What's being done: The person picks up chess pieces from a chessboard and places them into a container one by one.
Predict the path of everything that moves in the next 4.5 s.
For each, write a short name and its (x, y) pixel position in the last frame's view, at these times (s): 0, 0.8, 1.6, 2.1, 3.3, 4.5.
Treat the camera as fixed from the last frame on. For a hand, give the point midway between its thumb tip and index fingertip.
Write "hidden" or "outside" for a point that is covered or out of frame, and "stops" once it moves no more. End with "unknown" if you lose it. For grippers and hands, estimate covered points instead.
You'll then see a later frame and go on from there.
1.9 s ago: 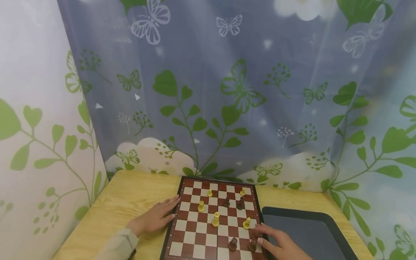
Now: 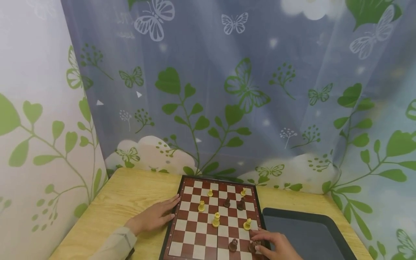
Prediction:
dark brown chess piece: (252, 247) (253, 247) (256, 239) (265, 236) (282, 241) (294, 240)
right hand: (250, 238) (249, 239) (254, 230) (265, 226) (279, 228) (290, 227)

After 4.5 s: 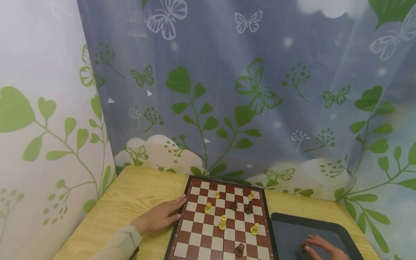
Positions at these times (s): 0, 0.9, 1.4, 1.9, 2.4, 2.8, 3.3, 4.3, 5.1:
dark brown chess piece: (304, 248) (313, 241) (313, 239) (316, 238) (317, 245) stops
right hand: (299, 234) (307, 232) (309, 230) (312, 230) (312, 227) (298, 224) (272, 225) (254, 223) (252, 222)

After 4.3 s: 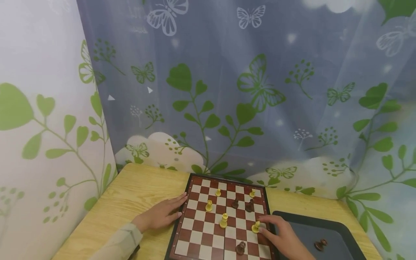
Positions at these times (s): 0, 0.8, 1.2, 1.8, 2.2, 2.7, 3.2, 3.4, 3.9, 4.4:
cream chess piece: (256, 227) (256, 227) (256, 228) (260, 222) (265, 222) (277, 226) (295, 229) (300, 231) (312, 234) (316, 235)
right hand: (255, 221) (253, 221) (253, 222) (258, 214) (261, 215) (273, 218) (289, 222) (294, 224) (306, 226) (310, 226)

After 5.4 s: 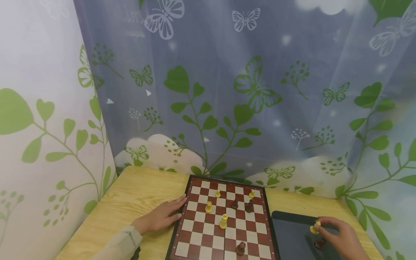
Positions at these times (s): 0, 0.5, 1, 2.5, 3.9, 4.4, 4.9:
right hand: (308, 219) (309, 219) (310, 219) (290, 218) (243, 241) (239, 238) (238, 239)

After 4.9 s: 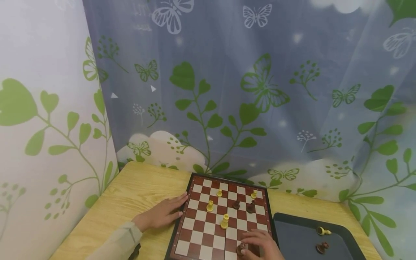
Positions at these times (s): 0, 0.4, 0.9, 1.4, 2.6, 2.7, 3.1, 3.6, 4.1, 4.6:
dark brown chess piece: (241, 249) (241, 248) (239, 248) (240, 246) (254, 240) (255, 240) (263, 240) (271, 237) (280, 241) (288, 242)
right hand: (239, 239) (238, 239) (236, 239) (238, 235) (250, 230) (252, 230) (260, 230) (266, 229) (276, 230) (282, 229)

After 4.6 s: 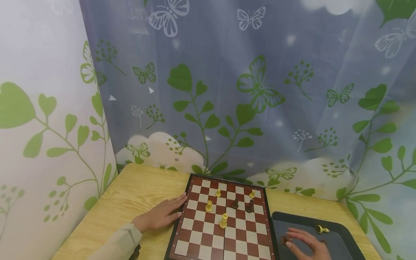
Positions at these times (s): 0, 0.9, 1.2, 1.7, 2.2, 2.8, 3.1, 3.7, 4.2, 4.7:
dark brown chess piece: (286, 240) (288, 236) (291, 237) (306, 238) (310, 240) (311, 243) (312, 244) (311, 253) hidden hidden
right hand: (280, 228) (283, 226) (286, 228) (301, 229) (304, 231) (307, 234) (307, 234) (307, 233) (293, 230) (276, 226)

